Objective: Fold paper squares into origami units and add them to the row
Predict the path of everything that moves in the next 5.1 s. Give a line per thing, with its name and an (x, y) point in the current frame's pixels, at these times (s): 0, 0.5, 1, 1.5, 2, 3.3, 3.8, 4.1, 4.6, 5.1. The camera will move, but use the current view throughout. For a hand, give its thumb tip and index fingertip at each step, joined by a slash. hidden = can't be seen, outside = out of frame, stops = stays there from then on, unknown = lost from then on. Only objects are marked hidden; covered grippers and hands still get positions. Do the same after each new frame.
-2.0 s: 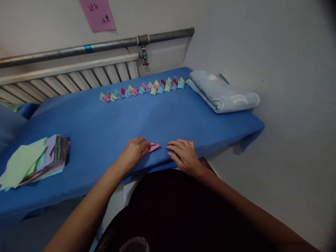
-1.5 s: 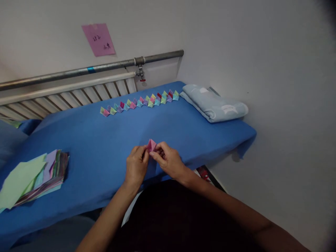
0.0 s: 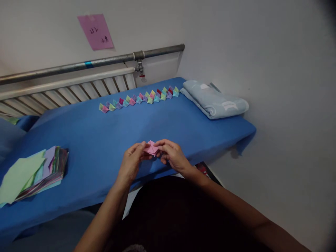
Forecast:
pink folded origami paper: (152, 148) (151, 154) (150, 155) (150, 156) (152, 158) (150, 162) stops
left hand: (147, 144)/(150, 145) (150, 146)/(149, 148) (148, 146)/(147, 151) (148, 146)/(148, 151) (149, 164)/(153, 160) (147, 166)/(148, 165) (145, 161)/(144, 164) (145, 160)/(144, 164) (146, 161)/(144, 164) (144, 160)/(143, 156)
right hand: (158, 146)/(154, 146) (153, 153)/(154, 146) (150, 157)/(153, 153) (151, 161)/(150, 149) (152, 161)/(151, 151) (155, 162)/(155, 165) (154, 159)/(155, 162) (155, 158)/(156, 162) (155, 158)/(157, 161) (158, 157)/(158, 159)

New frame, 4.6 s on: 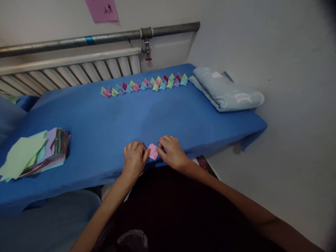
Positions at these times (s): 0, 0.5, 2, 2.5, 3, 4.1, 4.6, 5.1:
pink folded origami paper: (153, 151) (153, 152) (153, 141) (154, 144) stops
left hand: (148, 149)/(146, 152) (147, 149)/(146, 145) (156, 146)/(150, 146) (150, 144)/(152, 144) (150, 154)/(152, 151) (150, 148)/(149, 149) (150, 146)/(147, 150) (149, 147)/(146, 149)
right hand: (158, 147)/(159, 150) (161, 147)/(161, 149) (156, 144)/(155, 148) (156, 144)/(152, 143) (157, 153)/(154, 149) (157, 146)/(158, 149) stops

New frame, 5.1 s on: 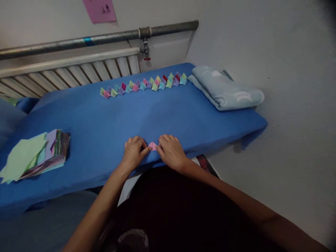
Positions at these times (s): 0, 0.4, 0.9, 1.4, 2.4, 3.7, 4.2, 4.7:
pink folded origami paper: (153, 146) (154, 145) (154, 146) (155, 147) (154, 138) (155, 138) (153, 138) (153, 143)
left hand: (149, 147)/(146, 149) (152, 148)/(155, 147) (151, 153)/(156, 148) (155, 149)/(154, 149) (150, 137)/(150, 141) (150, 137)/(154, 135) (154, 139)/(148, 136) (152, 135)/(152, 134)
right hand: (158, 145)/(158, 146) (156, 143)/(159, 146) (158, 145)/(162, 147) (167, 143)/(168, 143) (156, 139)/(157, 138) (159, 136)/(155, 136) (157, 138)/(157, 137) (154, 139)/(155, 147)

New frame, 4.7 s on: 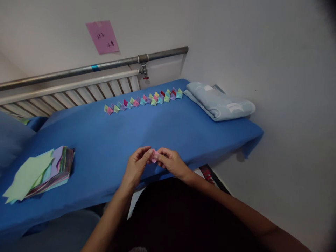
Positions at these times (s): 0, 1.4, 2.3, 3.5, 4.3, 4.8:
pink folded origami paper: (154, 156) (153, 162) (150, 159) (153, 163) stops
left hand: (153, 149)/(153, 148) (153, 156)/(153, 161) (152, 151)/(148, 159) (150, 167)/(153, 165) (151, 165)/(152, 165) (150, 160)/(149, 164)
right hand: (154, 153)/(156, 160) (152, 162)/(154, 167) (159, 154)/(157, 155) (158, 167)/(155, 165) (155, 163)/(157, 164) (154, 159)/(157, 162)

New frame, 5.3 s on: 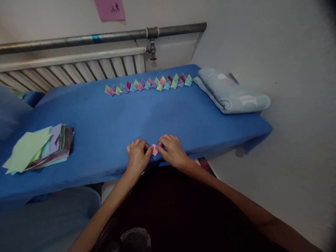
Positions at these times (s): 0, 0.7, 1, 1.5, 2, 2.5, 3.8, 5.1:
pink folded origami paper: (154, 149) (154, 149) (154, 149) (154, 150) (155, 149) (155, 150) (160, 135) (158, 145)
left hand: (151, 144)/(149, 149) (148, 156)/(155, 149) (148, 157)/(154, 148) (150, 155)/(153, 149) (154, 153)/(156, 147) (156, 146)/(153, 149) (156, 139)/(153, 140) (154, 146)/(159, 145)
right hand: (156, 144)/(160, 148) (156, 145)/(160, 147) (156, 145)/(160, 147) (157, 144)/(160, 147) (161, 144)/(162, 147) (162, 143)/(163, 142) (165, 140)/(162, 141) (161, 147)/(156, 146)

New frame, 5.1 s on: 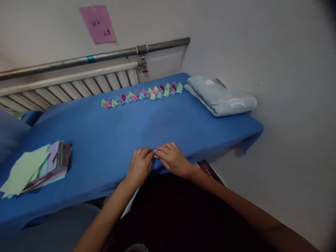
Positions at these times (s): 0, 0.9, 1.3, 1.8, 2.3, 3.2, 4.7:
right hand: (158, 156)/(153, 155) (161, 158)/(158, 159) (161, 157)/(158, 159) (160, 158)/(157, 157) (161, 156)/(158, 156) (157, 152)/(160, 156) (157, 150)/(162, 153)

